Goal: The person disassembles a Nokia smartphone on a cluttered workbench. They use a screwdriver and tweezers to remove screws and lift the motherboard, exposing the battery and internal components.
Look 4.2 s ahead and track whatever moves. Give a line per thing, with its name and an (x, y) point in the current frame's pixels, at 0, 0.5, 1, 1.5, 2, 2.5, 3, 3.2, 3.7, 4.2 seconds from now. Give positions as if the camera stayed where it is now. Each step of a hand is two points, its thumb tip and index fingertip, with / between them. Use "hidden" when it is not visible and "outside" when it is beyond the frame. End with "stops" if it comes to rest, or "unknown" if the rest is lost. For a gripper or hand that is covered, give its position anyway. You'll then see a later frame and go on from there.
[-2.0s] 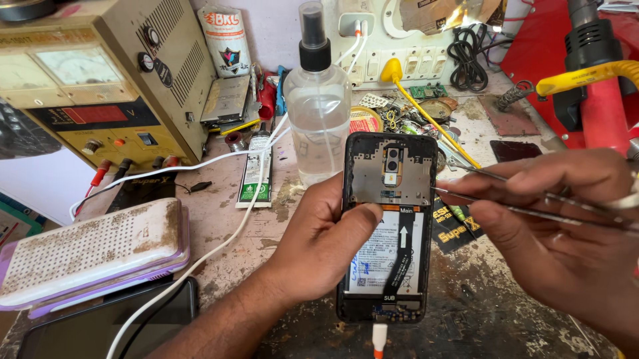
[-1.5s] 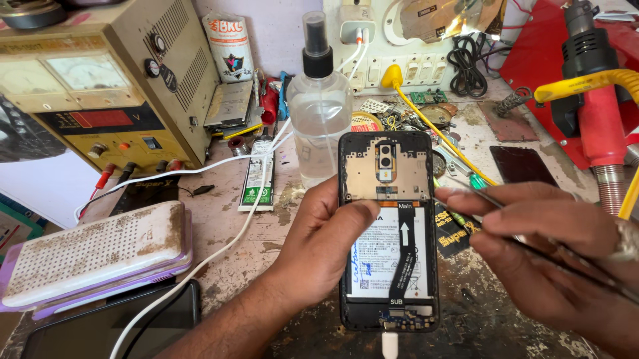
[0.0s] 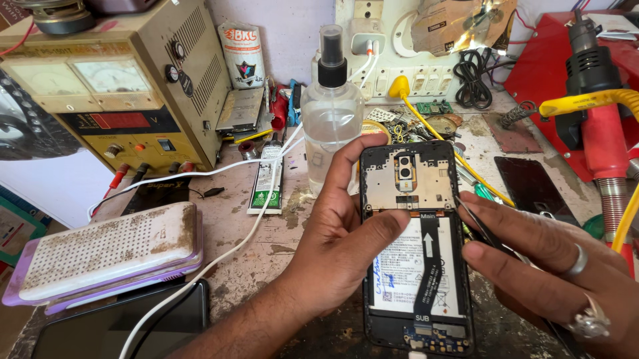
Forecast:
opened Nokia smartphone: (414, 247) (406, 239) (414, 244) (414, 254) (415, 239) (438, 218) (459, 217) (443, 219) (409, 251) (378, 282)
metal tweezers: (519, 274) (509, 277) (570, 257) (571, 219) (590, 212) (527, 267) (530, 271) (511, 263) (560, 224) (494, 243)
left hand: (403, 221)/(382, 140) (399, 214)/(372, 131) (402, 215)/(376, 136) (407, 225)/(392, 143) (407, 226)/(380, 138) (429, 255)/(422, 161) (445, 265)/(449, 180) (443, 259)/(428, 160) (409, 226)/(387, 160) (384, 250)/(361, 212)
right hand: (489, 282)/(470, 252) (477, 258)/(459, 237) (510, 236)/(534, 191) (524, 223)/(556, 191) (529, 210)/(543, 179) (473, 230)/(497, 221) (470, 232)/(496, 225) (461, 226)/(485, 217) (493, 225)/(512, 206) (430, 238)/(424, 219)

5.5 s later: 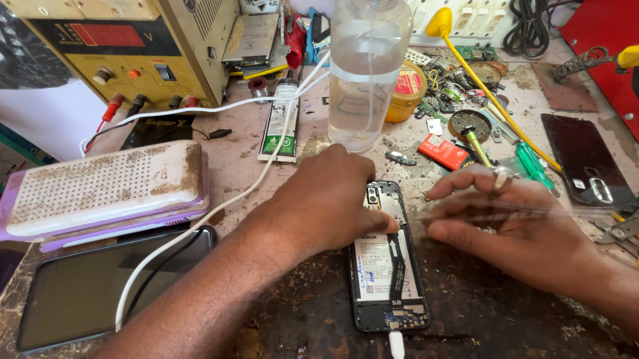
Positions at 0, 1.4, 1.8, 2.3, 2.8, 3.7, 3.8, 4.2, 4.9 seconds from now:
metal tweezers: (509, 212) (493, 261) (478, 280) (499, 237) (484, 251) (494, 260) (491, 263) stops
left hand: (391, 232)/(364, 188) (388, 237)/(396, 210) (385, 238)/(400, 216) (386, 234)/(384, 205) (388, 232)/(377, 186) (386, 238)/(384, 201) (387, 241)/(391, 212) (388, 239)/(396, 216) (389, 240)/(396, 217)
right hand: (447, 232)/(440, 213) (427, 256)/(435, 240) (426, 256)/(429, 246) (428, 242)/(444, 233) (423, 240)/(431, 232) (420, 251)/(434, 242) (424, 253)/(437, 244) (424, 251)/(437, 243) (429, 252)/(442, 245)

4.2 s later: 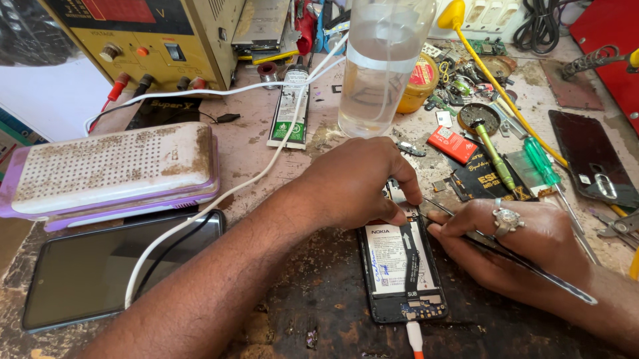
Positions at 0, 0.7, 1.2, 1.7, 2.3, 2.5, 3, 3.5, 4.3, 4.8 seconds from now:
metal tweezers: (509, 252) (507, 254) (495, 267) (508, 255) (491, 268) (488, 268) (503, 249) (504, 251) (496, 257) (482, 264)
left hand: (401, 227)/(410, 204) (402, 228)/(409, 205) (401, 228)/(407, 208) (401, 228)/(411, 204) (401, 230)/(413, 207) (400, 228)/(409, 207) (400, 225)/(420, 197) (399, 222)/(391, 180) (399, 224)/(395, 195) (397, 225)/(392, 200)
right hand: (436, 239)/(450, 231) (441, 240)/(456, 233) (435, 241)/(442, 235) (433, 238)/(447, 230) (434, 236)/(441, 232) (436, 237)/(440, 230) (431, 225)/(445, 218) (429, 233)/(445, 226) (435, 240)/(444, 230) (432, 239)/(443, 236)

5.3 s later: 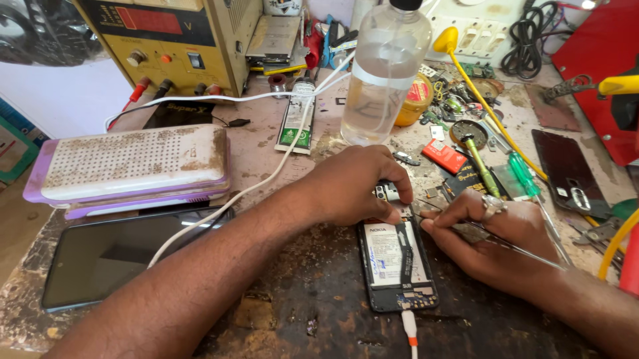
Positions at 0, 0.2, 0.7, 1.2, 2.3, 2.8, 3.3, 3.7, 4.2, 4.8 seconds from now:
metal tweezers: (494, 236) (486, 242) (466, 261) (487, 243) (486, 246) (495, 243) (493, 248) (501, 239) (488, 242) (533, 231)
right hand: (429, 230)/(445, 222) (421, 230)/(434, 223) (423, 232)/(434, 231) (421, 235)/(439, 230) (424, 233)/(438, 230) (429, 235)/(447, 230) (430, 239)/(444, 233) (429, 232)/(449, 226) (427, 231)/(441, 225) (457, 220)/(464, 205)

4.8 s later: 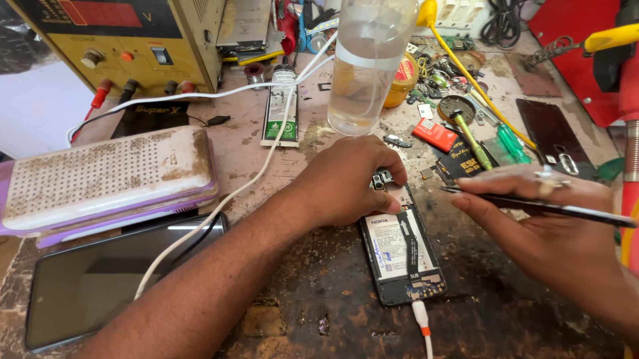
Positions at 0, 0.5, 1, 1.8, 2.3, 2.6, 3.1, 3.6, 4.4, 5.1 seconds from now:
metal tweezers: (539, 206) (485, 239) (474, 245) (479, 246) (480, 244) (475, 247) (464, 260) (471, 252) (469, 247) (457, 256)
left hand: (395, 211)/(394, 184) (395, 216)/(393, 189) (395, 214)/(389, 183) (395, 214)/(393, 182) (396, 215)/(393, 182) (397, 215)/(394, 183) (395, 220)/(409, 195) (395, 221)/(410, 195) stops
right hand: (461, 202)/(466, 187) (430, 225)/(444, 216) (422, 225)/(443, 215) (426, 221)/(445, 217) (429, 221)/(448, 223) (424, 223)/(444, 223) (418, 228)/(426, 224) (420, 223)/(432, 219) (419, 221)/(434, 215) (422, 220)/(417, 219)

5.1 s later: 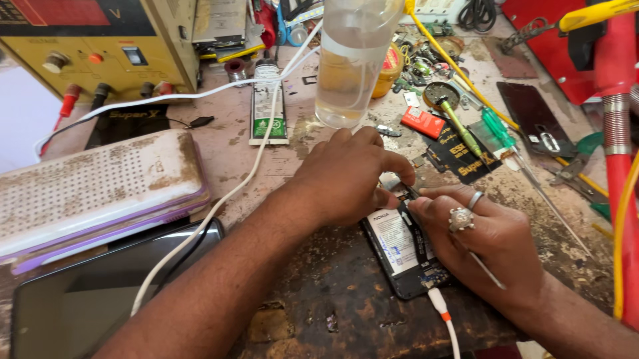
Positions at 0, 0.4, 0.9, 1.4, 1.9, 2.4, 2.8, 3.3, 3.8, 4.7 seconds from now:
opened Nokia smartphone: (402, 237) (407, 247) (407, 245) (412, 238) (416, 229) (412, 233) (411, 237) (420, 236) (421, 244) (431, 240)
metal tweezers: (460, 241) (493, 207) (491, 200) (529, 147) (505, 183) (494, 208) (485, 215) (507, 184) (495, 203) (486, 204)
left hand: (397, 213)/(412, 184) (398, 224)/(419, 173) (400, 211)/(397, 153) (428, 152)/(411, 152) (406, 199)/(389, 161) (402, 216)/(382, 166) (403, 218)/(386, 170) (405, 214)/(385, 182) (402, 211)/(390, 188) (420, 210)/(398, 168)
right hand: (423, 209)/(418, 208) (443, 178)/(458, 175) (453, 181)/(440, 159) (506, 136)/(475, 137) (452, 194)/(458, 178) (431, 202)/(449, 191) (429, 200)/(446, 189) (449, 182)/(449, 166) (432, 228)/(441, 199) (432, 242)/(443, 188)

